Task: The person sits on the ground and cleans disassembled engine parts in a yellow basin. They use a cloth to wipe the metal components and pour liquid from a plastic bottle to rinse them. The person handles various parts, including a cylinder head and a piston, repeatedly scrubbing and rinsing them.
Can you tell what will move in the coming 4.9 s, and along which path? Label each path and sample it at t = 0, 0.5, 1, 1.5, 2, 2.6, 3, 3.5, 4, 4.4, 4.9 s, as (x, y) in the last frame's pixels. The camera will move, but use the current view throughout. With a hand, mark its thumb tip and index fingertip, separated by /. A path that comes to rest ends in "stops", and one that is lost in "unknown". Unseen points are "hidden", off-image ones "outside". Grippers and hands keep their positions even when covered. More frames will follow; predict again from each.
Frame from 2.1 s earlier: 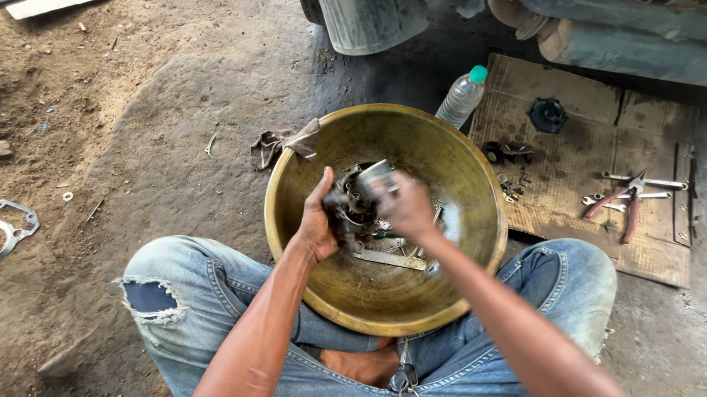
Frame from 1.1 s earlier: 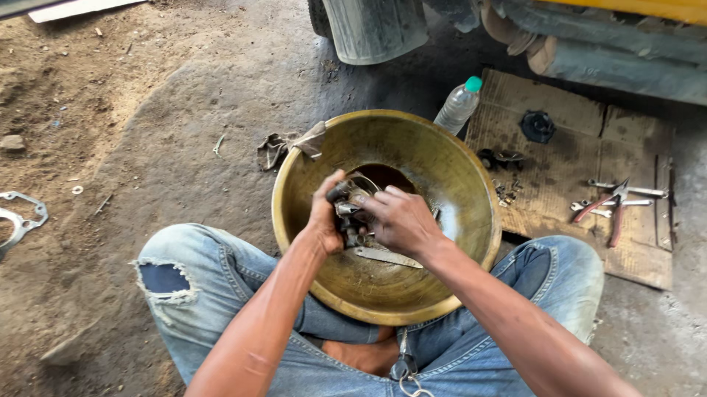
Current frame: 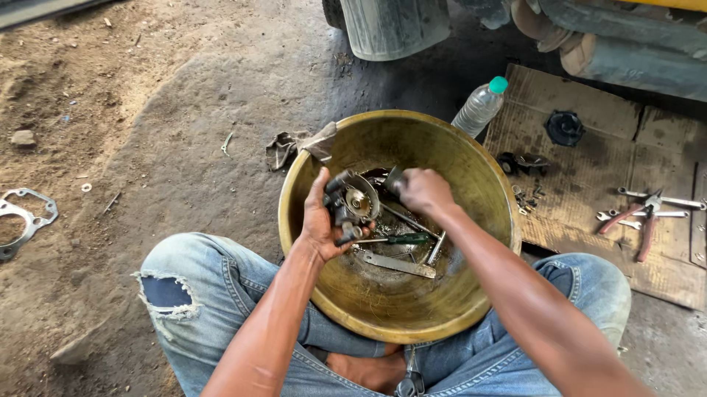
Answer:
small gray scrubbing brush: (395, 181) (369, 223) (368, 215) (370, 218) (417, 172) (388, 198) (365, 211) (369, 214) (414, 177) (394, 179) (392, 196)
left hand: (324, 168)/(364, 187) (343, 184)/(366, 201) (345, 176)/(368, 201) (344, 183)/(371, 201) (315, 170)/(376, 193) (331, 174)/(361, 192) (341, 186)/(354, 193) (336, 187)/(351, 195) (325, 184)/(359, 193) (323, 179)/(358, 185) (330, 183)/(353, 184)
right hand: (401, 185)/(403, 186) (366, 232)/(375, 222) (369, 227)/(375, 217) (371, 227)/(378, 214) (422, 180)/(428, 169) (380, 209)/(390, 198) (365, 229)/(374, 219) (364, 226)/(375, 220) (411, 183)/(423, 172) (406, 194)/(412, 179) (386, 198)/(398, 195)

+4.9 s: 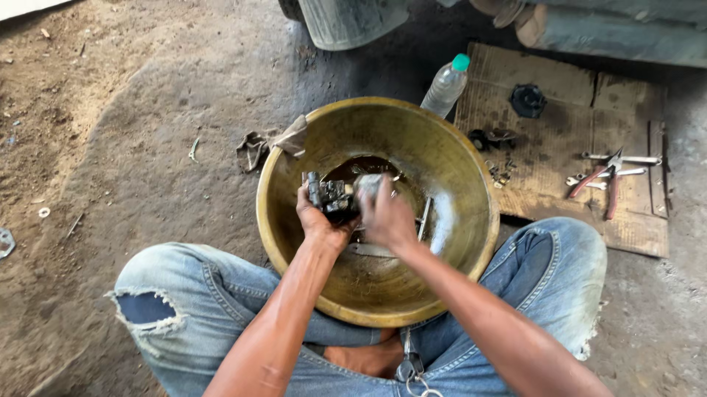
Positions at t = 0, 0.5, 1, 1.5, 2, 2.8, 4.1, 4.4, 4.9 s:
small gray scrubbing brush: (370, 186) (362, 194) (376, 190) (379, 193) (382, 187) (366, 198) (409, 167) (383, 153) (390, 166)
left hand: (306, 181)/(330, 180) (304, 187)/(324, 179) (319, 194)/(322, 188) (323, 197)/(328, 187) (318, 192)/(323, 191) (312, 185)/(325, 181) (312, 178)/(344, 184) (309, 176)/(338, 194) (302, 176)/(337, 183)
right hand: (364, 189)/(375, 185) (360, 194)/(364, 191) (367, 191)/(391, 184) (369, 196)/(387, 193) (373, 189)/(399, 175) (362, 209)/(365, 205) (408, 176)/(419, 162) (390, 172)/(390, 152) (387, 175)/(388, 172)

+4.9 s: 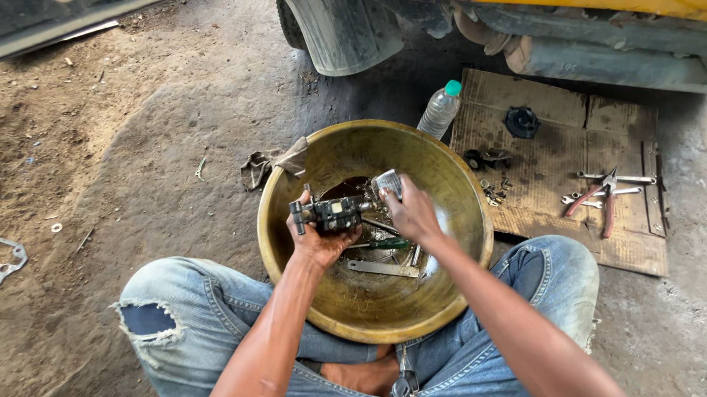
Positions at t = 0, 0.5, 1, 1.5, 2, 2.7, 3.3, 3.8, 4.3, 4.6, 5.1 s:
small gray scrubbing brush: (387, 184) (371, 202) (371, 215) (377, 211) (380, 207) (373, 217) (406, 185) (383, 188) (364, 222) (359, 224) (354, 229)
left hand: (303, 193)/(336, 199) (312, 206)/(329, 203) (319, 209)/(333, 201) (317, 205)/(332, 201) (313, 202)/(331, 206) (312, 203)/(330, 206) (298, 197)/(339, 204) (300, 198)/(338, 216) (308, 200)/(343, 215) (338, 197)/(358, 213) (336, 198)/(350, 207)
right hand: (384, 192)/(386, 189) (369, 213)/(376, 211) (369, 223)/(379, 216) (373, 219)/(386, 203) (379, 213)/(394, 202) (375, 229)/(387, 214) (402, 190)/(418, 179) (392, 206)/(400, 178) (365, 233)/(366, 224) (359, 234)/(366, 221) (354, 239)/(359, 233)

